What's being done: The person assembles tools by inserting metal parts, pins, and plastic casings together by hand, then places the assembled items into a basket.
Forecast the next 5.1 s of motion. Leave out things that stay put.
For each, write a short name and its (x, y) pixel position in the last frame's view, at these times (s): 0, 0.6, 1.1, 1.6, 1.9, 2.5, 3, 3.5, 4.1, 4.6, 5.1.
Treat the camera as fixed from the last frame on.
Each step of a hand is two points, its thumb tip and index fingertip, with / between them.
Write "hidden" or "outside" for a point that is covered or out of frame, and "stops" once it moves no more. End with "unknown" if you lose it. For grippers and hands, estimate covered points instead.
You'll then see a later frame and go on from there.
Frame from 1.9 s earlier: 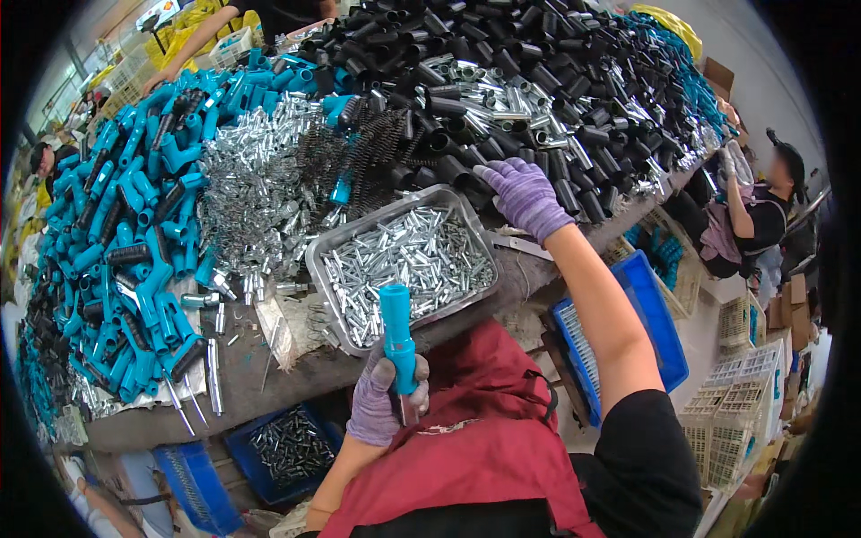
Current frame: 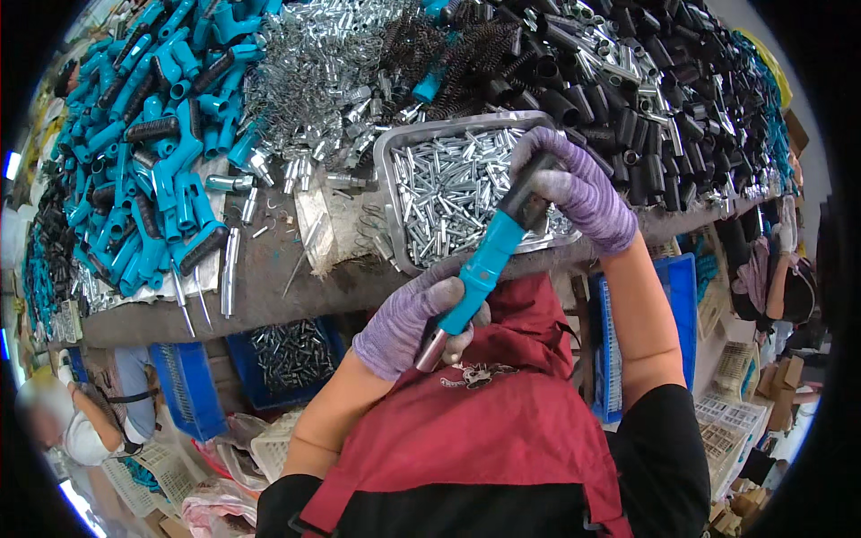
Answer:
teal barrel with metal tube: (480, 276) (445, 286) (369, 244) (379, 229) (338, 253) (342, 259) (377, 259) (379, 253) (384, 256) (382, 271) (372, 280)
black plastic sleeve: (530, 191) (480, 251) (388, 229) (399, 213) (345, 243) (345, 257) (399, 249) (398, 244) (413, 244) (410, 260) (406, 269)
dark coil spring: hidden hidden (520, 46) (404, 190) (364, 216) (355, 237) (434, 237) (429, 229) hidden hidden hidden
teal pistol handle with black grip: (199, 246) (199, 246) (199, 246) (199, 246) (199, 246) (148, 198) (468, 186) (483, 176) (476, 227) (498, 233) (491, 243)
left hand: (455, 284)/(482, 263) (465, 300)/(449, 237) (391, 257)/(364, 231) (397, 253)/(369, 218) (368, 256)/(309, 228) (364, 268)/(336, 242) (397, 269)/(376, 233) (397, 268)/(373, 228) (407, 271)/(386, 232) (407, 292)/(388, 246) (405, 290)/(383, 246)
right hand: (538, 183)/(524, 168) (478, 248)/(484, 227) (531, 63)/(517, 48) (417, 207)/(384, 177) (240, 152)/(222, 133) (199, 209)/(150, 166) (508, 228)/(465, 131) (505, 237)/(485, 138) (498, 268)/(464, 215) (499, 274)/(485, 217) (492, 284)/(478, 223)

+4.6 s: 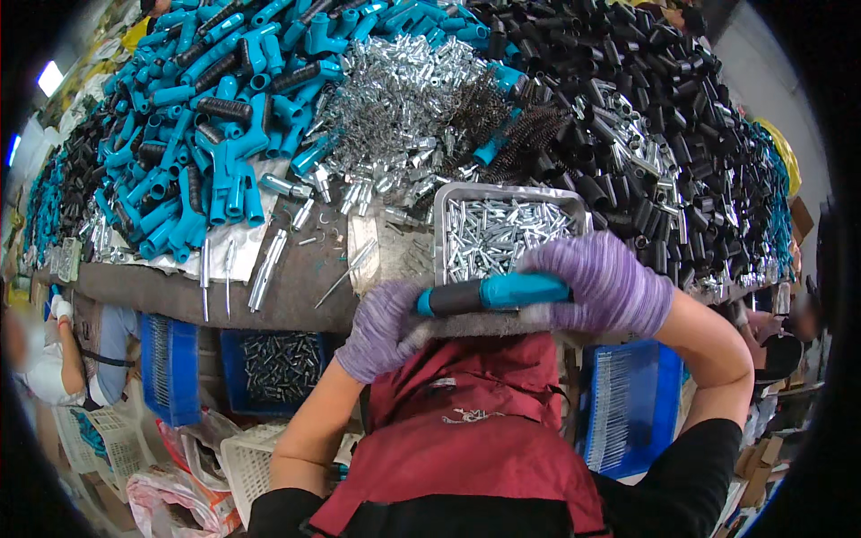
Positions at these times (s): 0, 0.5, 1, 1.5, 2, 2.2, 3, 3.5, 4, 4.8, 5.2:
teal barrel with metal tube: (428, 303) (417, 309) (427, 308) (424, 321) (449, 359) (459, 373) (476, 367) (276, 247) (383, 307) (444, 308) (452, 330)
black plastic sleeve: (455, 299) (448, 305) (459, 302) (440, 304) (470, 334) (482, 345) (498, 352) (301, 296) (381, 337) hidden hidden
teal pistol handle with black grip: (531, 289) (523, 297) (532, 284) (489, 253) (538, 285) (547, 292) (560, 299) (353, 369) (380, 381) hidden hidden
silver metal nozzle: hidden hidden hidden hidden hidden hidden hidden hidden hidden (488, 262) (495, 316)
left hand: (436, 328)/(432, 284) (434, 326)/(425, 283) (435, 326)/(429, 290) (428, 338)/(408, 290) (477, 383)/(488, 355) (465, 384)/(474, 356) (488, 383)/(499, 337) (244, 269)/(253, 245) (404, 317)/(388, 291) (467, 321)/(451, 294) (474, 344)/(463, 314)
right hand: (534, 318)/(529, 273) (527, 325)/(522, 276) (528, 311)/(527, 267) (533, 275)/(511, 227) (606, 287)/(571, 267) (621, 292)/(589, 270) (621, 314)/(595, 262) (416, 361)/(390, 318) (366, 204)/(363, 199) (492, 284)/(480, 257) (499, 329)/(488, 307)

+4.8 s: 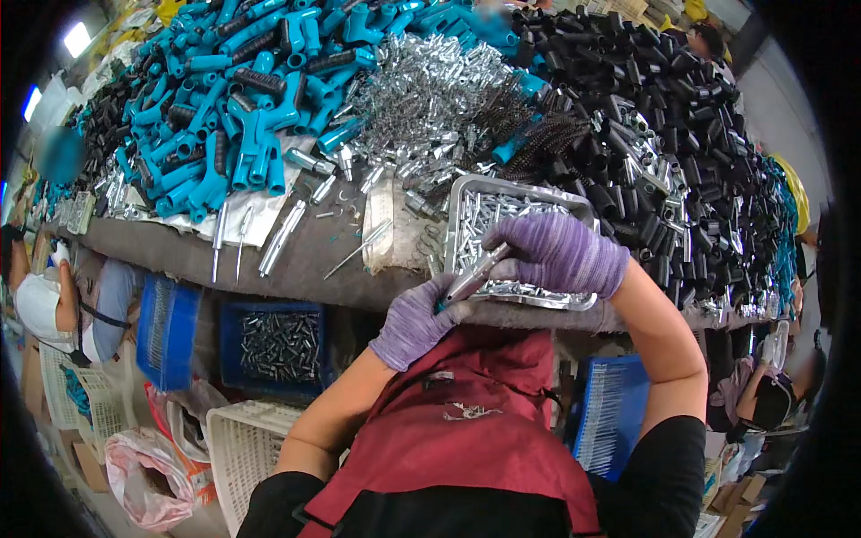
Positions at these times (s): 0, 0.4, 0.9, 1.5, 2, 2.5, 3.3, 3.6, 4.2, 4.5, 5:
teal barrel with metal tube: (451, 296) (456, 319) (462, 320) (468, 335) (461, 355) (459, 352) (454, 357) (456, 353) (352, 371) (335, 362) (335, 322)
teal pistol handle with black grip: hidden hidden hidden hidden hidden hidden hidden hidden (337, 390) (323, 390) (340, 356)
silver metal nozzle: (499, 252) (501, 303) (508, 288) (517, 300) (515, 318) (515, 313) (503, 320) (489, 330) (359, 353) (337, 344) (361, 208)
left hand: (472, 310)/(459, 284) (476, 334)/(468, 306) (482, 333)/(468, 306) (485, 352)/(470, 325) (484, 366)/(475, 340) (484, 364)/(474, 341) (477, 368)/(474, 340) (471, 367)/(474, 336) (359, 361)/(410, 363) (318, 363)/(370, 367) (338, 322)/(357, 327)
right hand: (500, 272)/(491, 247) (503, 315)/(494, 294) (500, 304)/(509, 279) (509, 322)/(521, 302) (520, 339)/(510, 313) (514, 340)/(518, 316) (494, 340)/(516, 324) (490, 350)/(483, 319) (402, 364)/(374, 347) (371, 341)/(335, 334) (378, 196)/(371, 190)

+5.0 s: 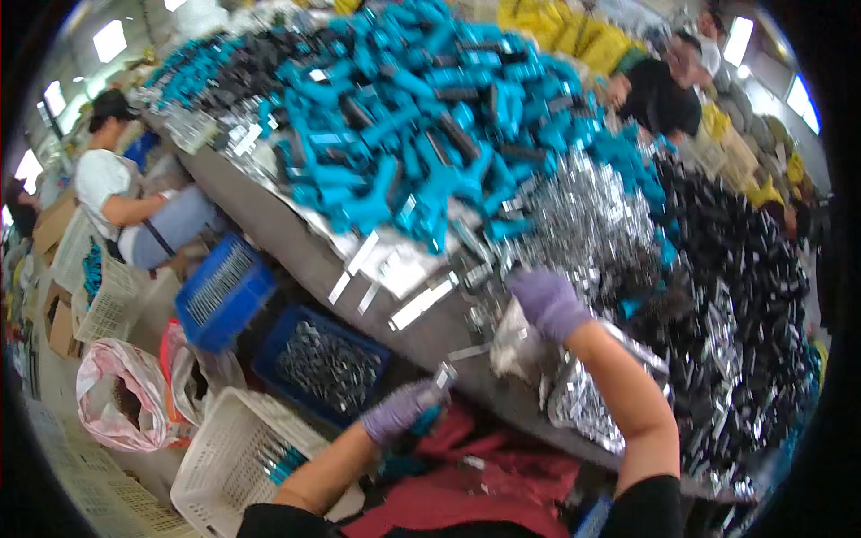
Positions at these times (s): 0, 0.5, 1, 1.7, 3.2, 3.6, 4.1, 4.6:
teal barrel with metal tube: (435, 390) (489, 419) (519, 447) (518, 452) (511, 461) (517, 450) (517, 449) (533, 448)
silver metal nozzle: (495, 299) (477, 317) stops
silver metal nozzle: hidden (539, 393) (567, 435) (572, 436) (564, 451) (579, 434) (550, 442) (556, 446)
left hand: (442, 394)/(449, 401) (502, 428)/(512, 416) (536, 460)/(535, 443) (536, 467)/(530, 447) (526, 477)/(525, 458) (533, 470)/(530, 450) (519, 461)/(524, 448) (532, 464)/(532, 454)
right hand: (515, 296)/(510, 287) (536, 408)/(531, 387) (569, 447)/(565, 424) (569, 452)/(575, 431) (565, 453)/(565, 434) (571, 453)/(577, 430) (546, 448)/(546, 431) (555, 443)/(559, 438)

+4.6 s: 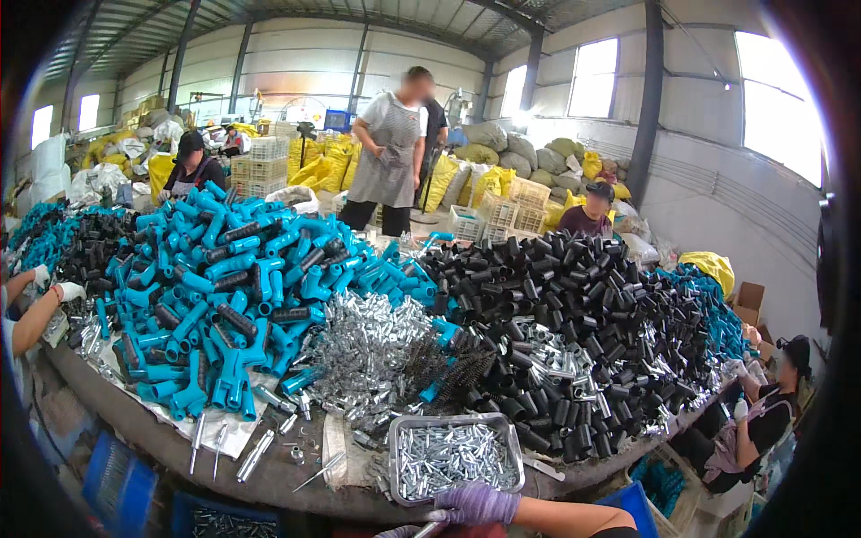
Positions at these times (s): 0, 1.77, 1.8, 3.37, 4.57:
teal barrel with metal tube: (422, 533) hidden hidden outside hidden
left hand: outside/(429, 537) outside outside outside outside
right hand: (432, 520)/(440, 514) outside outside outside outside

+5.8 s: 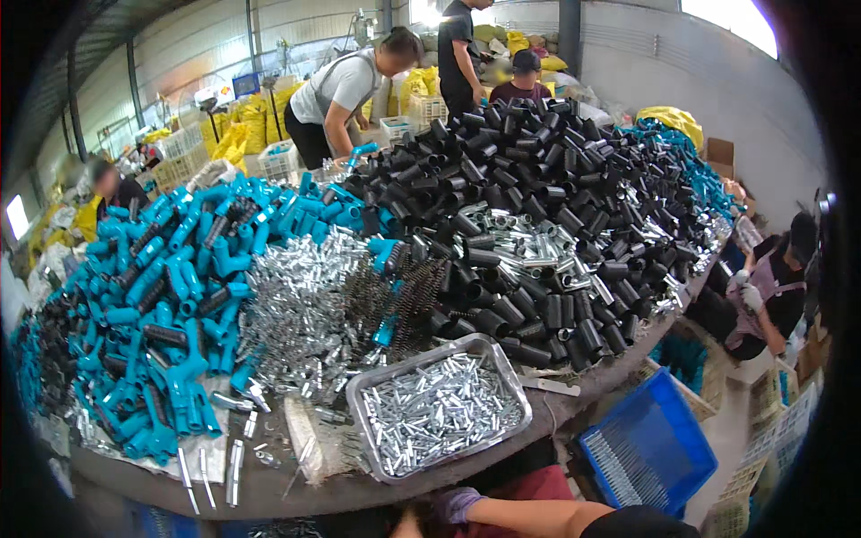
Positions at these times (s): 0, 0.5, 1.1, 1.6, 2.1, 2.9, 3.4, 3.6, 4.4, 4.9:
teal barrel with metal tube: hidden hidden hidden (435, 499) outside outside outside outside hidden hidden
black plastic sleeve: hidden hidden hidden (472, 497) outside outside outside outside hidden hidden
teal pistol handle with black grip: hidden hidden hidden (528, 501) outside outside outside outside hidden hidden
silver metal nozzle: hidden hidden hidden (389, 501) outside outside outside outside hidden hidden
left hand: (462, 485)/(459, 481) (476, 516)/(481, 508) (482, 500)/(481, 496) (361, 482)/(367, 481) outside outside outside outside outside (386, 486)/(389, 488)
right hand: (430, 517)/(435, 512) (450, 512)/(464, 504) (458, 513)/(455, 500) (510, 516)/(495, 490) outside outside outside outside (403, 441)/(397, 427) (477, 269)/(473, 264)

